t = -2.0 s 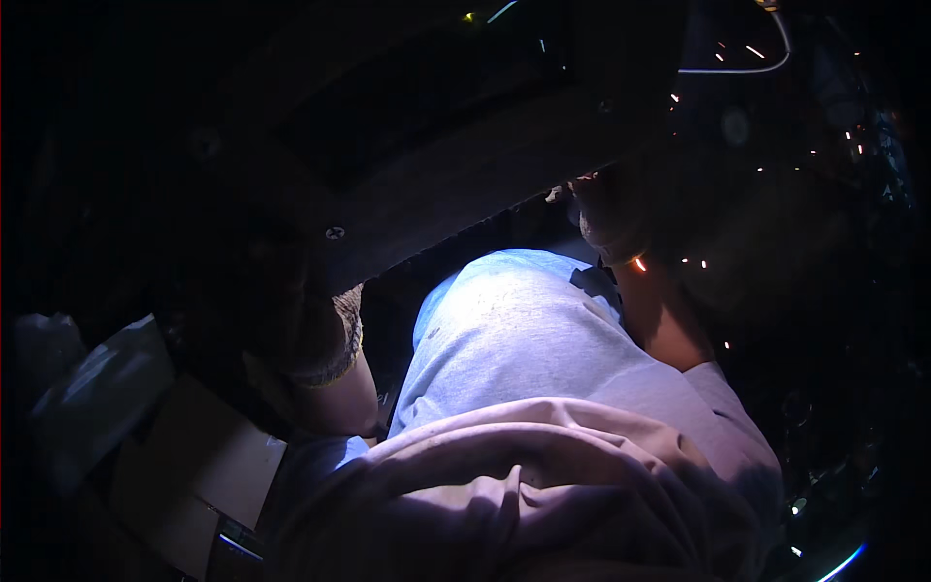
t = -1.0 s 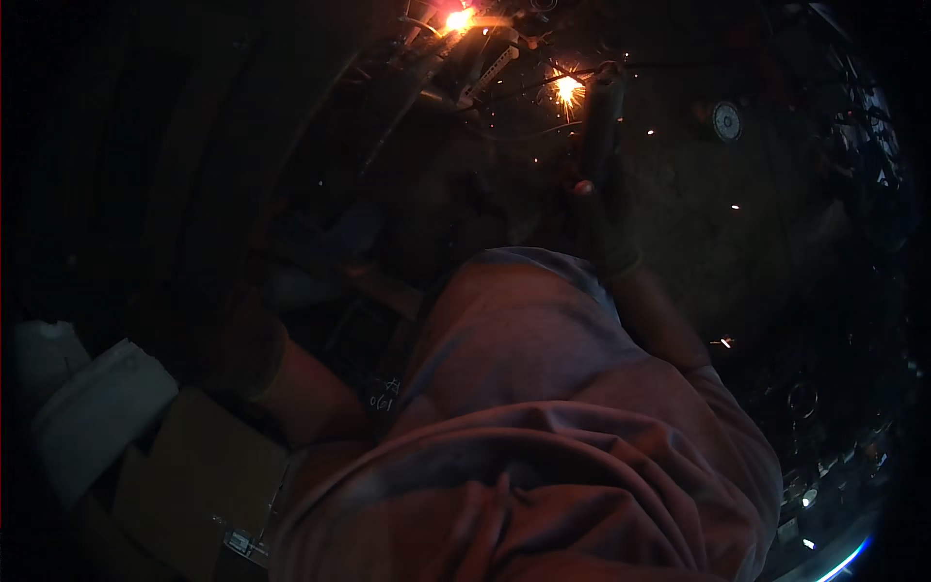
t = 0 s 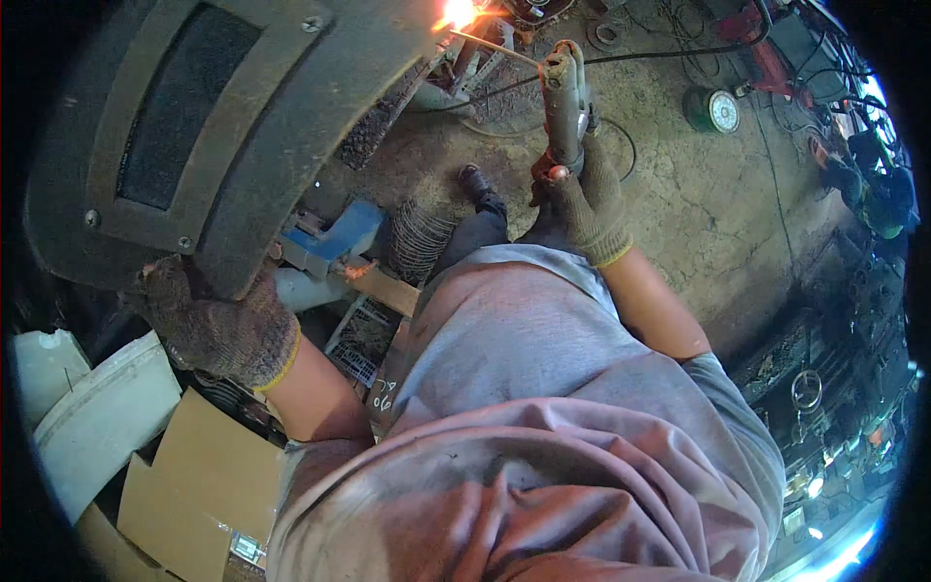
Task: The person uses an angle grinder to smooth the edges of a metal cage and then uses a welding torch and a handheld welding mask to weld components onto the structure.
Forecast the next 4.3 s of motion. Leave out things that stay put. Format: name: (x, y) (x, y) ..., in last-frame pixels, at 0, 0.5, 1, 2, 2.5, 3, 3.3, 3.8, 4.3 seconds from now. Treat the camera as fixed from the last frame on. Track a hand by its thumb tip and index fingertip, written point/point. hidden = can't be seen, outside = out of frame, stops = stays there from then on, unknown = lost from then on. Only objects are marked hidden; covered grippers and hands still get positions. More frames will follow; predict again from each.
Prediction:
dark handheld welding mask: (189, 109) (401, 88) (405, 88) (406, 89) (402, 91) (405, 88) (404, 90) (405, 88) (397, 87)
left hand: (244, 223)/(173, 239) (322, 229)/(294, 227) (322, 235)/(287, 226) (323, 236)/(289, 232) (335, 238)/(300, 234) (332, 249)/(291, 240) (321, 235)/(278, 223) (310, 242)/(270, 231) (311, 251)/(268, 232)

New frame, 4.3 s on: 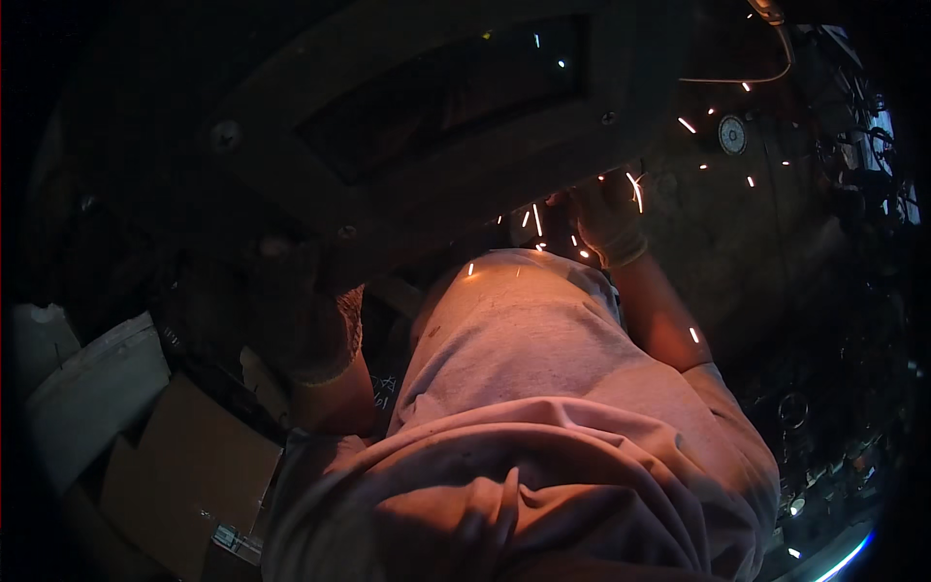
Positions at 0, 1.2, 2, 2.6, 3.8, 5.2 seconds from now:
dark handheld welding mask: (431, 95) (159, 119) (160, 122) (177, 120) (384, 96) (433, 96)
welding electrode holder with rod: hidden (631, 145) (585, 123) (568, 126) (532, 198) hidden
left hand: (329, 253)/(287, 231) (203, 228)/(153, 242) (219, 228)/(170, 245) (222, 231)/(163, 233) (295, 227)/(262, 222) (316, 215)/(294, 214)
right hand: (569, 173)/(572, 146) (613, 208)/(602, 178) (569, 192)/(569, 161) (548, 188)/(557, 157) (543, 187)/(545, 168) (543, 187)/(541, 177)

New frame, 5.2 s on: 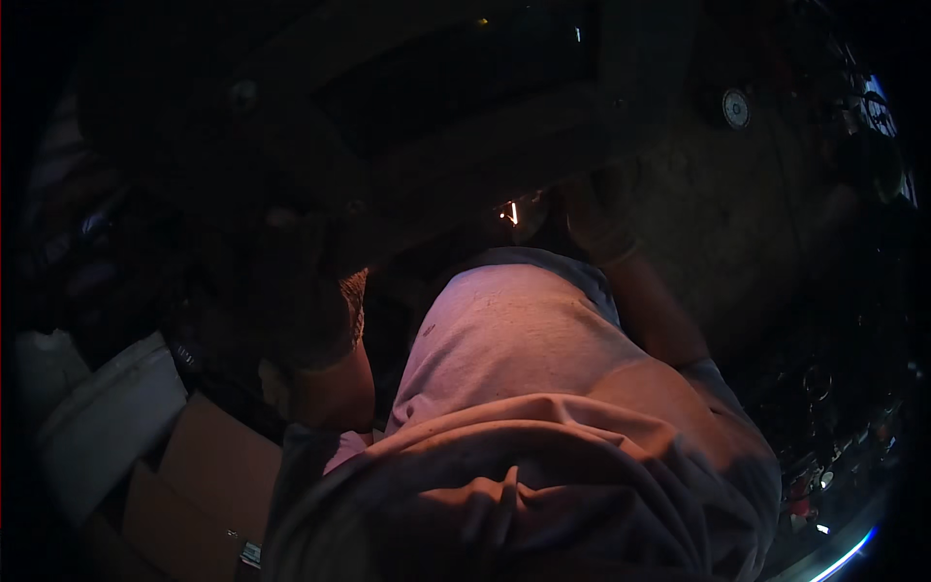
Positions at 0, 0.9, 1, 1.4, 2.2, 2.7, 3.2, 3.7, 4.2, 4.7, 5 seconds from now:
dark handheld welding mask: (439, 79) (434, 81) (437, 78) (449, 74) (419, 67) (104, 160) (111, 158) (127, 134) (147, 113) (172, 95) (180, 80)
welding electrode holder with rod: hidden hidden hidden hidden hidden (647, 128) (684, 104) (588, 102) (532, 125) (521, 122) (521, 120)
left hand: (324, 214)/(301, 214) (357, 222)/(307, 206) (361, 220)/(312, 204) (356, 215)/(315, 203) (336, 219)/(276, 204) (175, 233)/(126, 248) (181, 275)/(135, 293) (188, 279)/(145, 269) (201, 214)/(151, 229) (213, 196)/(157, 210) (212, 196)/(161, 200)
right hand: (560, 169)/(556, 159) (558, 164)/(562, 142) (557, 165)/(558, 146) (560, 170)/(565, 158) (570, 157)/(569, 139) (611, 177)/(606, 156) (663, 186)/(637, 147) (579, 181)/(570, 155) (511, 183)/(561, 136) (507, 172)/(546, 135) (507, 170)/(549, 133)

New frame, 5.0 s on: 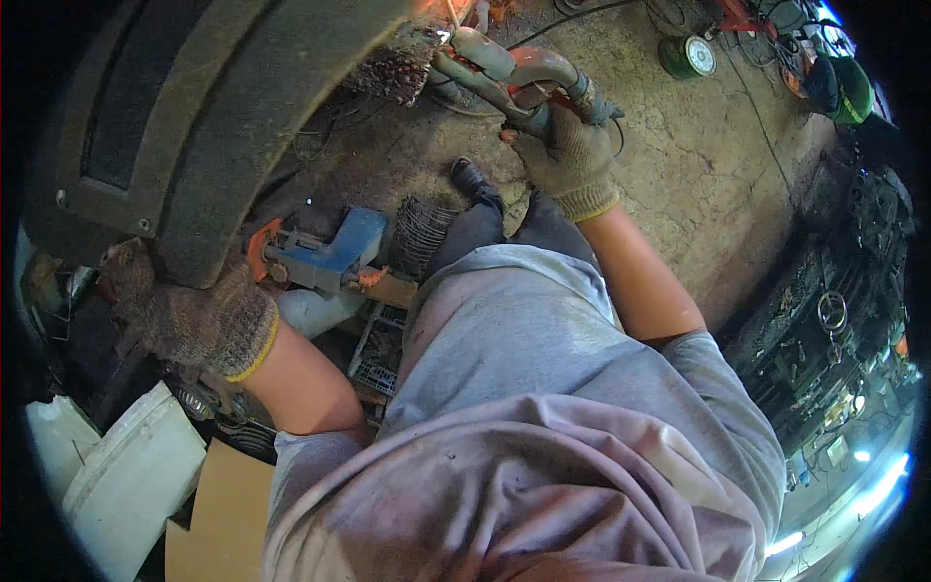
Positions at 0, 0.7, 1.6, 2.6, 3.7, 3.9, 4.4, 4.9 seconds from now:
dark handheld welding mask: (150, 87) (369, 51) (372, 51) (347, 50) (198, 72) (264, 58) (165, 87) (347, 67)
welding electrode holder with rod: (509, 84) hidden hidden (547, 153) (527, 63) (538, 91) (502, 83) hidden
left hand: (195, 208)/(139, 222) (288, 221)/(232, 208) (303, 225)/(238, 198) (258, 218)/(203, 204) (233, 214)/(150, 224) (257, 224)/(171, 223) (201, 219)/(130, 239) (235, 231)/(191, 215)
right hand: (504, 136)/(539, 94) (517, 128)/(529, 110) (518, 124)/(525, 105) (546, 109)/(534, 96) (510, 125)/(528, 98) (511, 124)/(528, 97) (492, 136)/(527, 96) (497, 134)/(514, 93)

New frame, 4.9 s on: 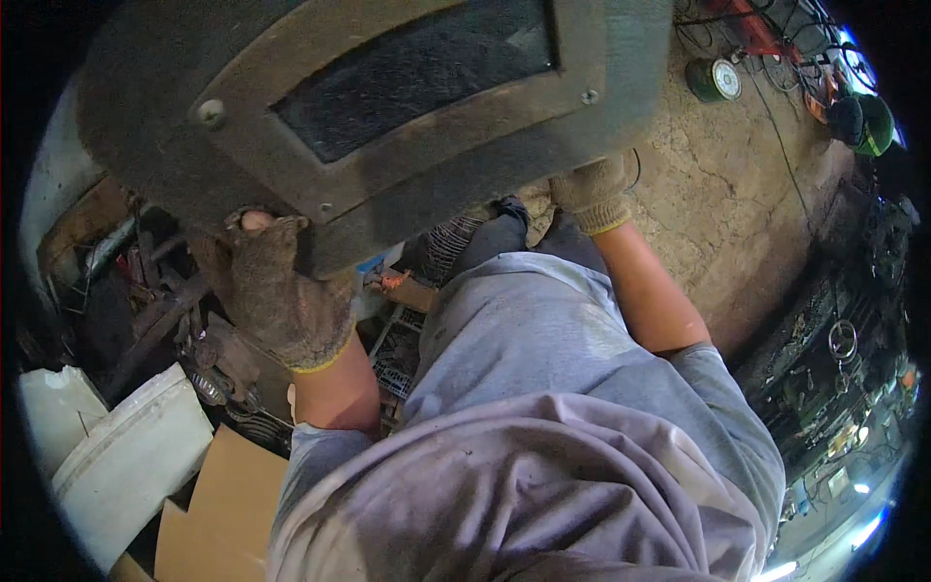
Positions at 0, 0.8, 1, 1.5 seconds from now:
dark handheld welding mask: (404, 76) (430, 72) (423, 74) (435, 72)
left hand: (283, 223)/(237, 203) (309, 219)/(285, 201) (295, 218)/(273, 198) (269, 216)/(236, 190)

